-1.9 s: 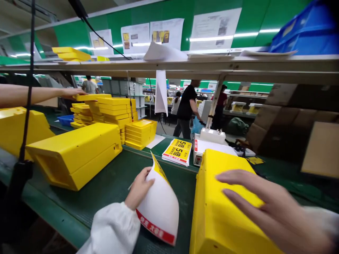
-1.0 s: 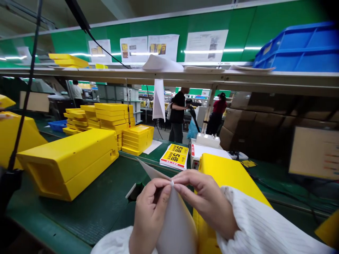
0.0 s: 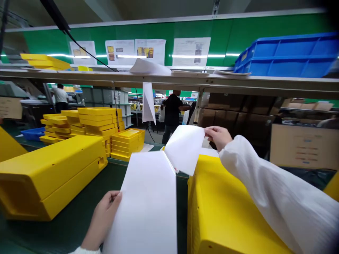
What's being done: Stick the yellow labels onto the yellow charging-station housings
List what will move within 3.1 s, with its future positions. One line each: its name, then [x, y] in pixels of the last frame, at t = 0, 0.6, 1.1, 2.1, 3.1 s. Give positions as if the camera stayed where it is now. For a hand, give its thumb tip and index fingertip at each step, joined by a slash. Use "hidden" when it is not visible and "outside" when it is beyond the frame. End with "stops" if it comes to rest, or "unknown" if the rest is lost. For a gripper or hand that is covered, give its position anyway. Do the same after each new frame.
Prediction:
white label backing sheet with red strip: [146, 208] [166, 231] stops
yellow printed label: [184, 148] [205, 148] [248, 145] [227, 176] [227, 176]
left hand: [124, 193]/[123, 195] [171, 164]/[184, 170] [223, 158]/[210, 149] [214, 183]/[204, 185] [216, 184]/[205, 185]
right hand: [203, 129]/[203, 131] [261, 190]/[247, 182] [270, 171]/[273, 170] [251, 193]/[265, 205] [252, 193]/[266, 204]

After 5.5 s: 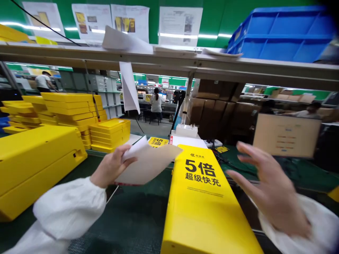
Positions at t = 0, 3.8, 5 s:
left hand: [135, 160]/[130, 151] [245, 173]/[253, 177] [215, 155]/[213, 148]

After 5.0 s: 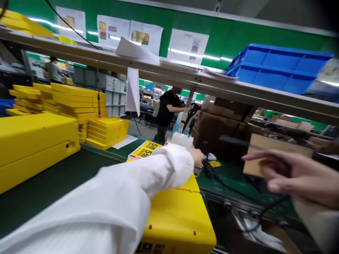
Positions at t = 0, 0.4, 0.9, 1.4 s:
yellow charging-station housing: [172, 212] [163, 209] [159, 218] [162, 219]
black power cable: [260, 152] [160, 155] [135, 175] [136, 176]
left hand: [202, 167]/[202, 160] [125, 170]/[124, 153] [111, 195]/[119, 177] [110, 197]/[119, 178]
right hand: [247, 179]/[229, 157] [162, 154]/[160, 155] [139, 174]/[138, 176] [141, 172]/[140, 175]

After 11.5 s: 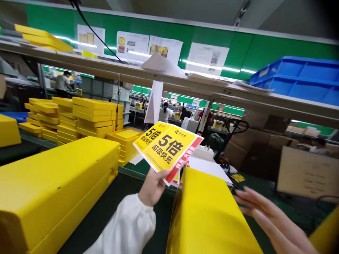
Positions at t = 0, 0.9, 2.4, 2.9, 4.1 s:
white label backing sheet with red strip: [167, 148] [94, 213] outside stops
yellow printed label: [169, 147] [97, 193] outside [248, 172] [242, 181]
left hand: [173, 169]/[168, 158] [184, 218]/[159, 180] [238, 203]/[217, 179] [224, 187]/[222, 181] [214, 197]/[203, 205]
right hand: [251, 212]/[241, 193] [200, 230]/[184, 209] outside [312, 225]/[284, 215] [267, 225]/[278, 244]

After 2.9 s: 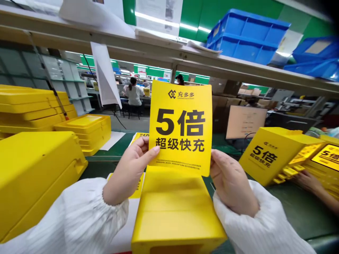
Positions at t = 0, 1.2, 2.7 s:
yellow printed label: [180, 129] [183, 138] [176, 160]
left hand: [160, 145]/[161, 141] [162, 155]/[155, 164] [161, 172]/[151, 177]
right hand: [214, 151]/[204, 151] [197, 161]/[204, 169] [194, 175]/[203, 182]

